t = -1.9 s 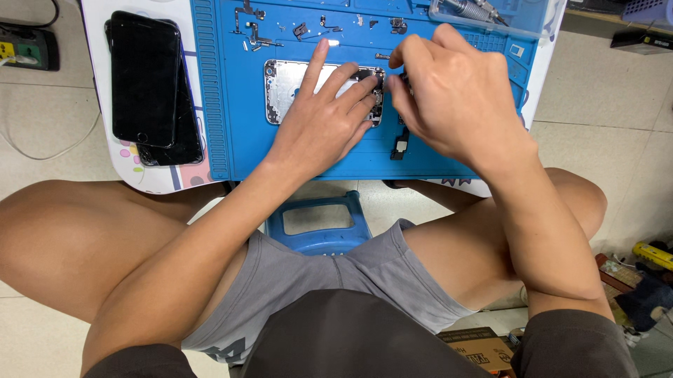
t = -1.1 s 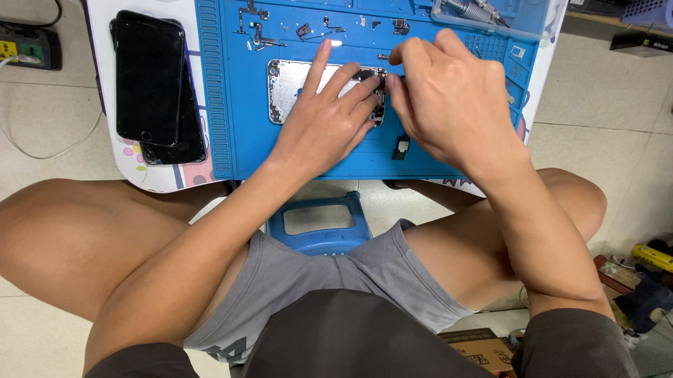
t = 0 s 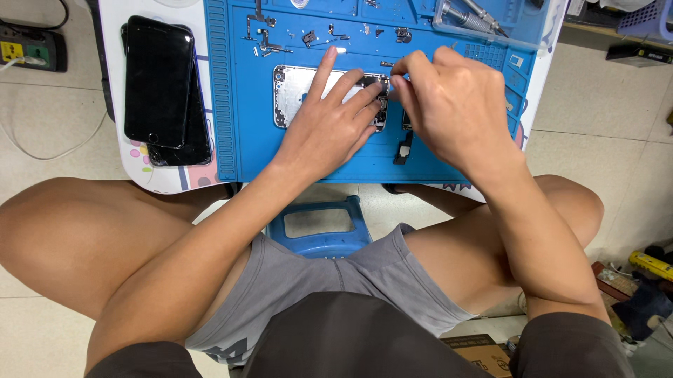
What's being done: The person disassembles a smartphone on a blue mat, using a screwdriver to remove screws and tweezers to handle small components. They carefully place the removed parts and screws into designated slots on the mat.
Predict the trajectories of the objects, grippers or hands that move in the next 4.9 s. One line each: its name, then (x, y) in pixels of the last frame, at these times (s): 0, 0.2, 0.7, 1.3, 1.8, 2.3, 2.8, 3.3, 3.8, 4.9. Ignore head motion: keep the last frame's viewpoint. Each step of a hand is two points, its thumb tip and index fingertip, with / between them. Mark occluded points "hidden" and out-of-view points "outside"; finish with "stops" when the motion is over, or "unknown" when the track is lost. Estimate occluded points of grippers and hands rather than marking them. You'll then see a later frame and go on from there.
silver precision screwdriver: (401, 81) (400, 84) (400, 85) (398, 86) (403, 92) (391, 94) (424, 99) (426, 108) (426, 121) (582, 119)
left hand: (377, 125)/(377, 101) (379, 124)/(380, 101) (377, 125)/(379, 101) (377, 124)/(373, 106) (379, 127)/(375, 94) (378, 125)/(370, 102) (384, 124)/(379, 98) (388, 125)/(380, 96) (392, 126)/(390, 80) (384, 125)/(390, 84)
right hand: (399, 74)/(410, 73) (406, 82)/(408, 76) (402, 82)/(409, 79) (387, 84)/(412, 82) (394, 92)/(409, 76) (393, 90)/(399, 89) (417, 97)/(417, 69) (407, 106)/(418, 88) (408, 118)/(422, 113) (566, 104)/(569, 102)

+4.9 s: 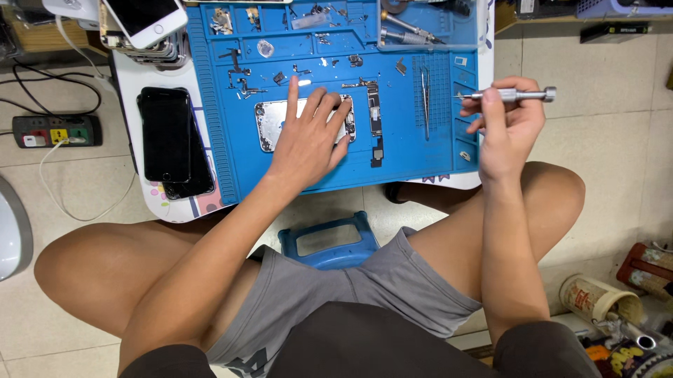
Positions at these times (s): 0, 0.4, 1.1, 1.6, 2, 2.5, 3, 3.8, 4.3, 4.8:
silver precision screwdriver: (509, 96) (505, 93) (513, 76) (507, 72) (499, 72) (436, 44) (397, 73) (400, 76) (403, 69) (403, 67)
left hand: (353, 136)/(349, 101) (352, 134)/(350, 106) (401, 141)/(397, 142) (402, 126)/(397, 127) (387, 98)/(389, 105) (347, 82)/(357, 82) (335, 77)/(347, 78) (341, 86)/(350, 85) (357, 94)/(351, 88) (356, 89)/(354, 79)
right hand: (491, 86)/(496, 85) (481, 86)/(483, 83) (488, 69)/(488, 68) (481, 67)/(480, 65) (475, 67)/(473, 65) (408, 49)/(410, 41) (370, 74)/(375, 67) (374, 78)/(377, 71) (386, 69)/(381, 69) (385, 69)/(381, 69)

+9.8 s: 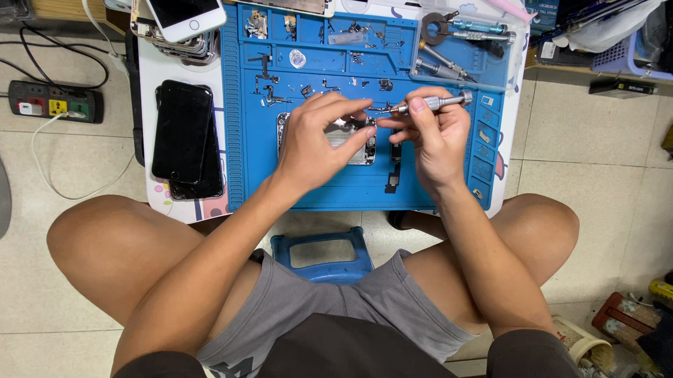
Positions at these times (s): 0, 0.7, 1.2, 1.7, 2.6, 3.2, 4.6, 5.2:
silver precision screwdriver: (430, 103) (408, 106) (407, 108) (400, 110) (392, 114) (380, 115) (376, 117) (387, 116)
left hand: (370, 129)/(375, 102) (356, 158)/(352, 130) (362, 154)/(363, 129) (355, 149)/(365, 126) (357, 151)/(362, 127) (373, 163)/(366, 128) (373, 159)/(367, 127) (375, 161)/(363, 132)
right hand: (416, 100)/(409, 100) (387, 108)/(388, 106) (389, 108)/(389, 107) (381, 111)/(382, 109) (373, 116)/(374, 110) (388, 102)/(380, 102) (384, 100)/(381, 95) (370, 109)/(385, 101)

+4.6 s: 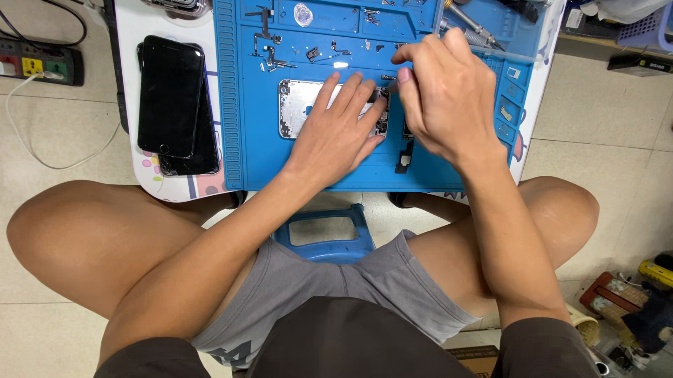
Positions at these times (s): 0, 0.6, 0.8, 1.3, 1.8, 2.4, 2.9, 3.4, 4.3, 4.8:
silver precision screwdriver: (394, 87) (406, 86) (433, 88) (474, 110) (484, 112) (480, 125) (497, 161) (488, 157) (487, 155) (507, 152)
left hand: (385, 135)/(380, 98) (387, 136)/(375, 104) (387, 137)/(386, 92) (388, 135)/(387, 93) (388, 135)/(386, 93) (387, 137)/(386, 92) (383, 132)/(383, 112) (388, 118)/(382, 118) (390, 119)/(392, 116) (404, 136)/(399, 133)
right hand: (406, 67)/(402, 61) (388, 77)/(405, 68) (425, 71)/(426, 71) (491, 92)/(487, 87) (474, 100)/(480, 93) (459, 116)/(458, 116) (473, 148)/(476, 147) (467, 146)/(469, 145) (465, 144)/(467, 142) (484, 140)/(488, 140)

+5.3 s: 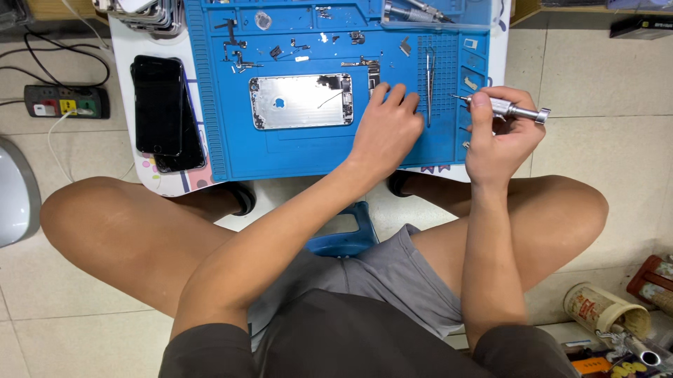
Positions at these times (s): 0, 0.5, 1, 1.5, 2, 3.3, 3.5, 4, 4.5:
silver precision screwdriver: (503, 107) (507, 105) (511, 84) (402, 46) (400, 56) (403, 58) (403, 60) (402, 61) (406, 57)
left hand: (413, 118)/(413, 120) (412, 119)/(417, 112) (388, 90)/(389, 98) (341, 58)/(361, 60) (339, 65)/(356, 70) (343, 72)/(358, 71) (342, 72)/(356, 71) (343, 75)/(357, 74) (357, 82)/(356, 71)
right hand: (480, 91)/(484, 93) (481, 89)/(484, 88) (486, 69)/(485, 78) (371, 48)/(384, 37) (371, 54)/(381, 48) (373, 57)/(385, 52) (370, 58)/(383, 53) (370, 60)/(382, 55) (381, 57)/(387, 55)

